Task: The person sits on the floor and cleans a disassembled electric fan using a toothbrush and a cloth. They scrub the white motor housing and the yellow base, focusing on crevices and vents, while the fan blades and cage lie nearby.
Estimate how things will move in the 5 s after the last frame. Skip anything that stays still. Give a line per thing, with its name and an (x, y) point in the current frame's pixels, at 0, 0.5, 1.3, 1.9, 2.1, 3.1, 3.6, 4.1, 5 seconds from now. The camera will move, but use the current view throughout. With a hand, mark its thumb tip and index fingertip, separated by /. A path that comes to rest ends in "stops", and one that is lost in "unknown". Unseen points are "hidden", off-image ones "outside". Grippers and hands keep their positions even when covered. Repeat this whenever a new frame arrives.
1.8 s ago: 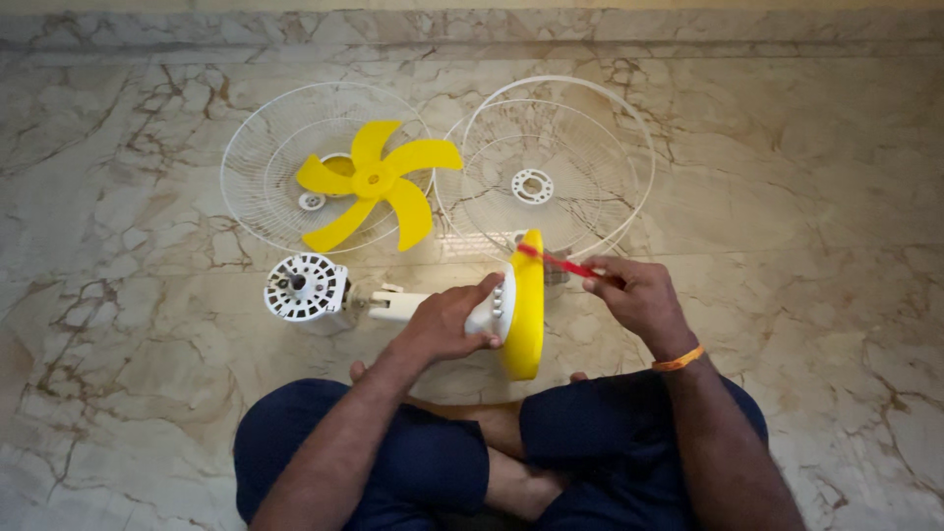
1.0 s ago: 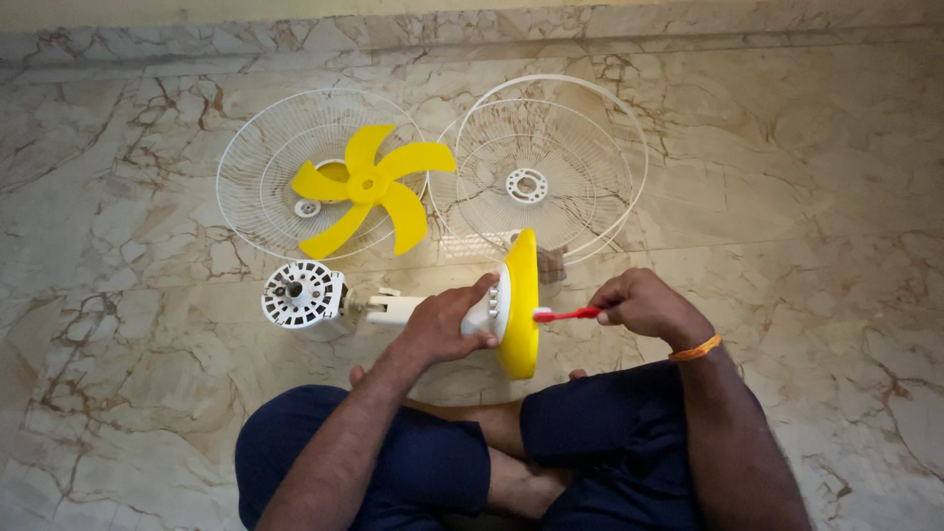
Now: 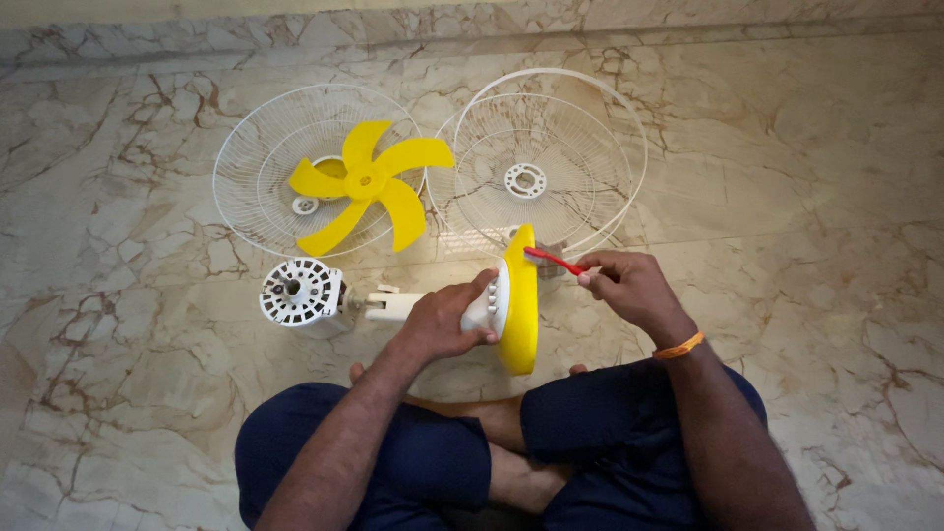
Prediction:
red toothbrush: (577, 270) (577, 281) (578, 279) (587, 316) (586, 303) (566, 286) (559, 300) (545, 294) (512, 315)
left hand: (493, 344)/(491, 269) (494, 343)/(493, 269) (495, 345)/(493, 270) (495, 344)/(493, 268) (496, 345)/(493, 269) (497, 346)/(495, 269) (497, 345)/(496, 270) (494, 344)/(494, 270) (503, 310)/(507, 292)
right hand: (582, 282)/(580, 275) (585, 289)/(581, 281) (584, 288)/(581, 275) (595, 321)/(589, 306) (594, 311)/(592, 304) (578, 293)/(575, 281) (579, 304)/(572, 294) (567, 310)/(552, 297) (527, 331)/(529, 313)

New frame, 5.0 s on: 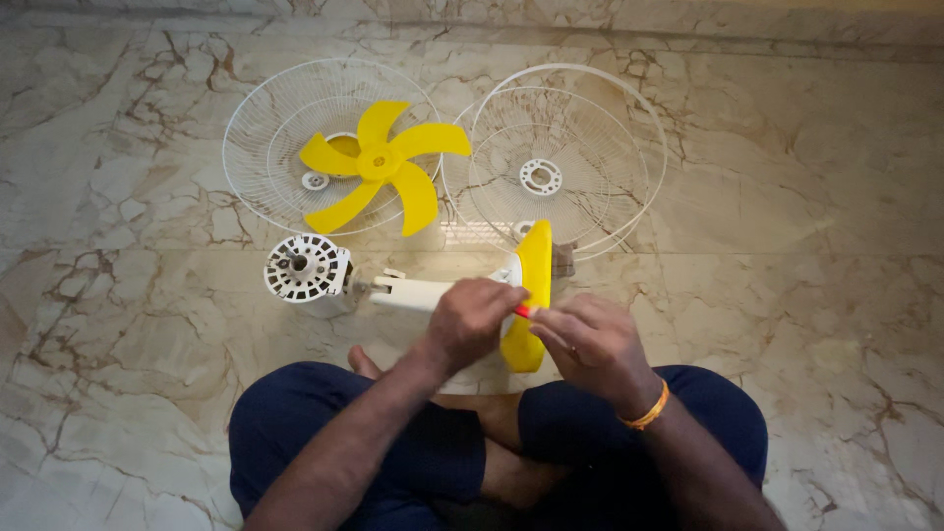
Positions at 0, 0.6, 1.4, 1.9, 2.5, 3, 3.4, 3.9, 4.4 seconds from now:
red toothbrush: (524, 311) (472, 260) (479, 258) (451, 273) (466, 278) (480, 307) (487, 317) (476, 322) (483, 312)
left hand: (512, 306)/(519, 287) (471, 267)/(476, 259) (481, 269)/(487, 262) (478, 273)/(472, 269) (490, 279)/(483, 273) (497, 299)/(495, 292) (498, 315)/(498, 306) (487, 317)/(488, 313) (501, 310)/(495, 298)
right hand: (538, 328)/(543, 310) (500, 349)/(518, 273) (506, 344)/(536, 263) (507, 345)/(525, 270) (504, 347)/(520, 275) stops

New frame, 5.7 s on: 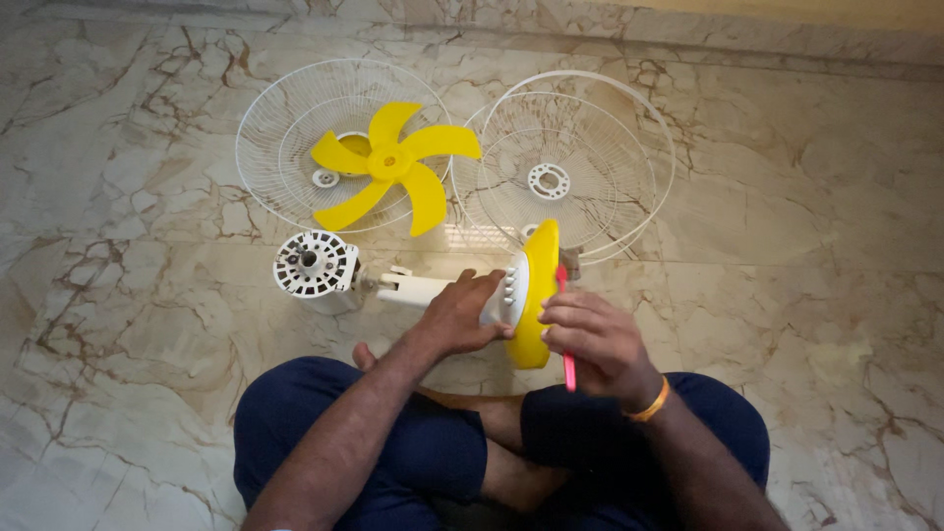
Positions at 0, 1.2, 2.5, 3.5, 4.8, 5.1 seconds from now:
red toothbrush: (566, 327) (535, 335) (595, 301) (606, 295) (607, 252) (599, 264)
right hand: (553, 343)/(550, 331) (506, 374)/(511, 344) (579, 303)/(578, 291) (595, 293)/(598, 291) (593, 249)/(595, 248) (591, 255)/(589, 267)

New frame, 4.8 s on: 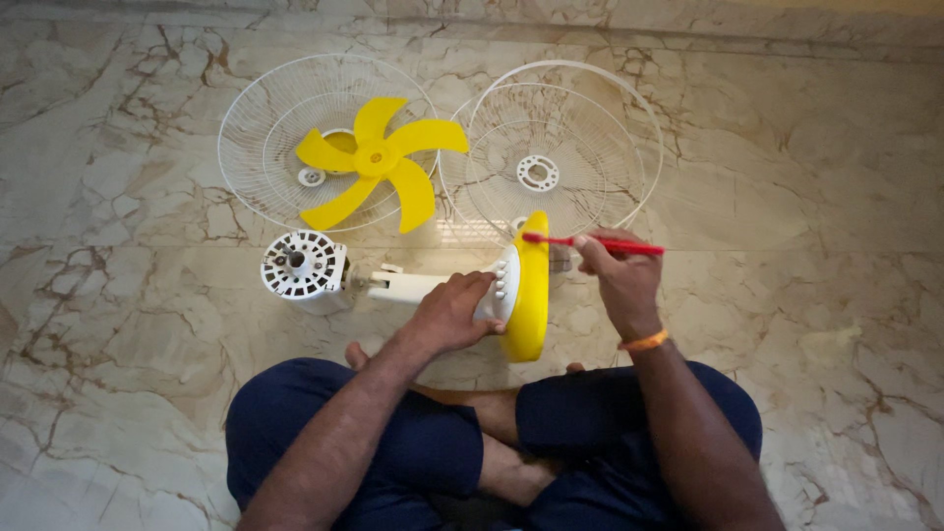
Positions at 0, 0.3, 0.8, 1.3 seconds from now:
red toothbrush: (593, 243) (586, 256) (577, 246) (606, 263)
right hand: (580, 241)/(582, 239) (577, 247)/(576, 259) (561, 238)/(564, 250) (602, 253)/(598, 269)

